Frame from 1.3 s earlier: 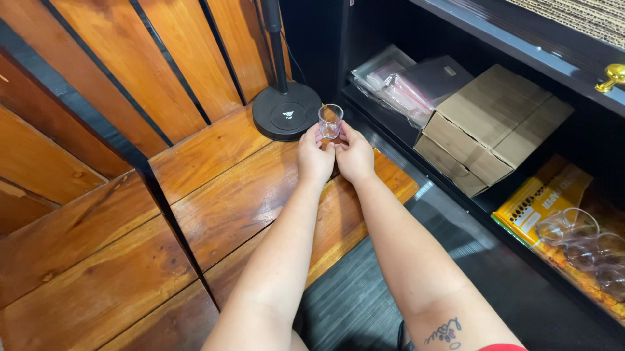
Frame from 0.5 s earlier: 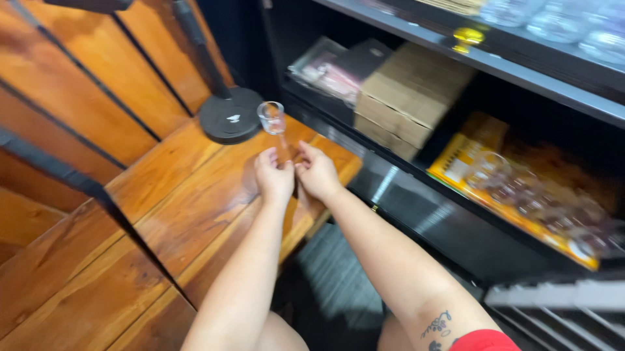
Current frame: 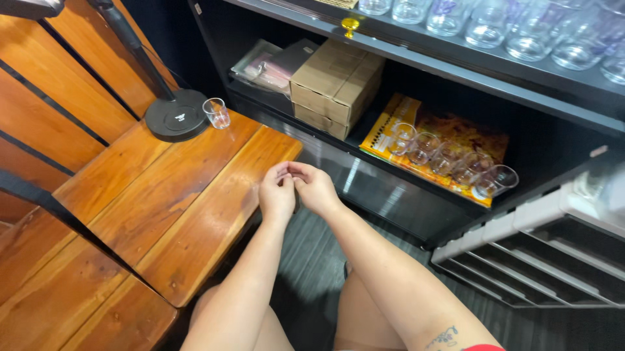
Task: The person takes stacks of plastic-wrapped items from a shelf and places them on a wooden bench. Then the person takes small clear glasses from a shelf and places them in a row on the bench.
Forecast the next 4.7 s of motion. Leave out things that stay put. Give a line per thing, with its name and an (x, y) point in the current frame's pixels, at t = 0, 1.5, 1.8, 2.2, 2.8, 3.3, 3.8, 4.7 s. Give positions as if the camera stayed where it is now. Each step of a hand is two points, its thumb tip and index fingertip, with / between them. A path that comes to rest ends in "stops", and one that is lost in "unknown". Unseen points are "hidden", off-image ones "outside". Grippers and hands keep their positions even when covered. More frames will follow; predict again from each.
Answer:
small clear glass: (402, 138) (400, 138) (399, 139) (395, 140) (392, 144) (369, 142) (278, 135) (236, 121)
left hand: (289, 176)/(287, 163) (382, 153)/(382, 129) (398, 151)/(397, 128) (390, 157)/(389, 135) (389, 156)/(385, 133) (369, 154)/(359, 134) (283, 148)/(265, 130) (244, 134)/(223, 119)
right hand: (292, 179)/(286, 162) (385, 160)/(408, 149) (387, 158)/(408, 148) (383, 162)/(404, 146) (385, 164)/(405, 149) (364, 154)/(380, 146) (277, 151)/(290, 137) (236, 134)/(241, 117)

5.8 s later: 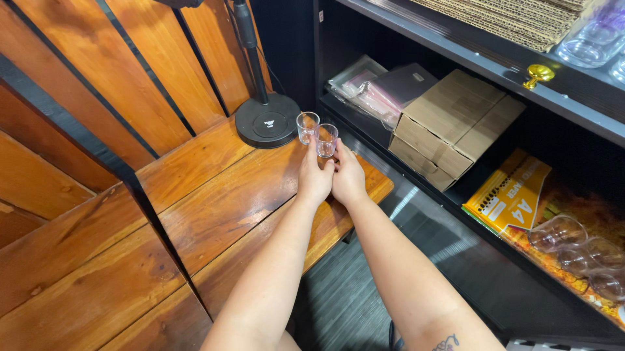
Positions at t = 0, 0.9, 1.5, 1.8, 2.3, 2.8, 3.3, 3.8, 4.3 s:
left hand: (333, 162)/(312, 137) (337, 164)/(312, 140) (330, 179)/(323, 172) (330, 193)/(325, 181) (329, 203)/(329, 192) (324, 209)/(324, 194) (326, 210)/(323, 196) (461, 231)/(464, 217) (549, 243)/(541, 205)
right hand: (331, 162)/(339, 139) (331, 167)/(343, 141) (324, 187)/(330, 175) (332, 212)/(330, 196) (329, 215)/(327, 203) (330, 219)/(331, 203) (345, 210)/(348, 196) (535, 249)/(549, 238) (556, 272)/(590, 259)

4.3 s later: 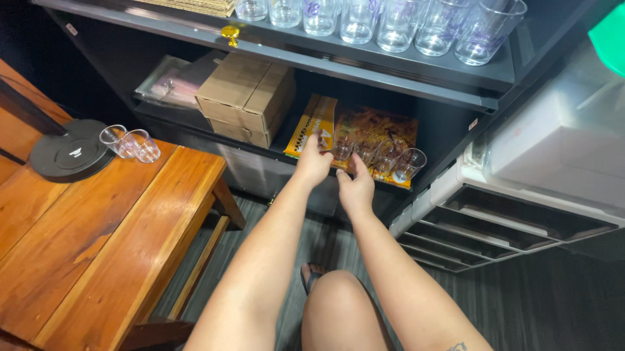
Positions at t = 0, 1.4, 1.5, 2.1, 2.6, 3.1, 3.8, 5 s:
small clear glass: (342, 146) (334, 149) (331, 148) (227, 150) (159, 164) (154, 152) stops
left hand: (330, 153)/(320, 129) (338, 164)/(326, 139) (333, 164)/(320, 139) (237, 164)/(213, 143) (171, 183)/(143, 163) (163, 174)/(140, 154) (168, 175)/(145, 157) (163, 180)/(141, 160)
right hand: (340, 171)/(357, 153) (329, 166)/(346, 152) (328, 165)/(343, 150) (235, 168)/(240, 148) (170, 175)/(173, 159) (164, 163)/(168, 147) (168, 165)/(168, 143) (170, 169)/(172, 144)

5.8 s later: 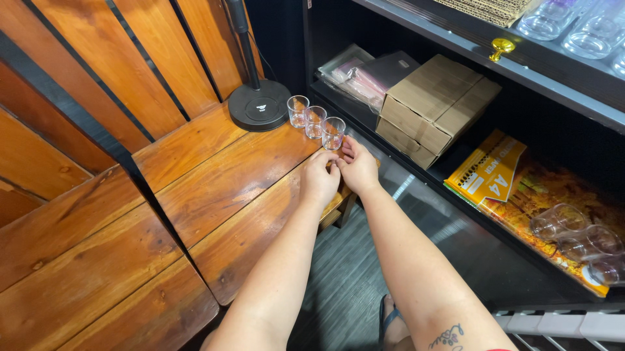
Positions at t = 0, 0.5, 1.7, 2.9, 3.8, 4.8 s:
small clear glass: (558, 223) (558, 223) (558, 223) (532, 228) (530, 230) (364, 151)
left hand: (335, 164)/(339, 158) (341, 168)/(345, 165) (509, 236)/(510, 222) (527, 247)/(524, 218) (529, 257)/(525, 226) (359, 185)/(351, 150)
right hand: (337, 160)/(347, 136) (343, 168)/(351, 145) (521, 257)/(542, 241) (521, 244)/(558, 238) (522, 246)/(552, 240) (358, 169)/(375, 150)

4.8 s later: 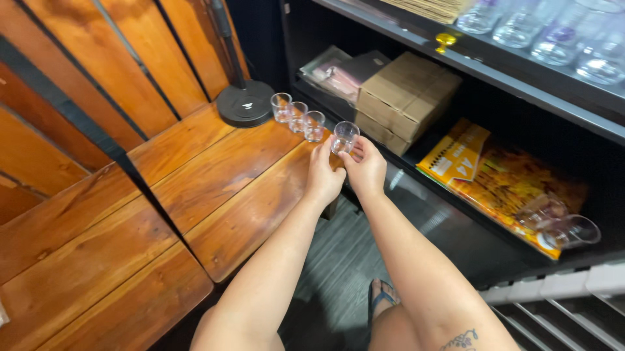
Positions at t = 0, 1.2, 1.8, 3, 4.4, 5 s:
small clear glass: (344, 137) (329, 134) stops
left hand: (340, 168)/(332, 136) (328, 161)/(318, 134) (328, 162)/(317, 133) (325, 163)/(311, 134) (488, 228)/(491, 219) (527, 231)/(535, 201)
right hand: (338, 152)/(353, 135) (324, 147)/(338, 137) (325, 146)/(335, 139) (322, 154)/(339, 138) (500, 233)/(524, 227) (519, 236)/(553, 229)

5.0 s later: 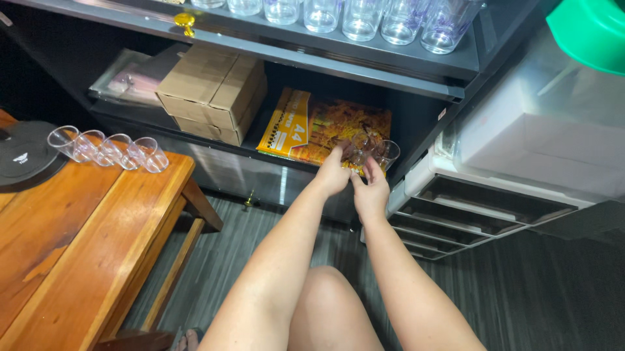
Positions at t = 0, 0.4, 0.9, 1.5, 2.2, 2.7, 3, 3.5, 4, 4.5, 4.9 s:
small clear glass: (358, 150) (351, 155) (349, 156) (327, 152) (121, 171) (63, 164) (60, 155) (54, 156) stops
left hand: (352, 168)/(350, 140) (342, 180)/(341, 151) (339, 183)/(337, 154) (325, 179)/(318, 143) (137, 204)/(103, 176) (73, 181)/(44, 169) (70, 172)/(41, 162) (66, 176)/(39, 161) (63, 178)/(33, 159) (68, 180)/(33, 165) (67, 181)/(33, 167)
right hand: (351, 173)/(371, 156) (347, 172)/(363, 156) (345, 170)/(362, 158) (326, 168)/(345, 154) (127, 190)/(136, 168) (72, 179)/(77, 160) (70, 172)/(71, 150) (65, 177)/(62, 151) (66, 178)/(68, 150) (70, 180)/(73, 152) (72, 180)/(74, 154)

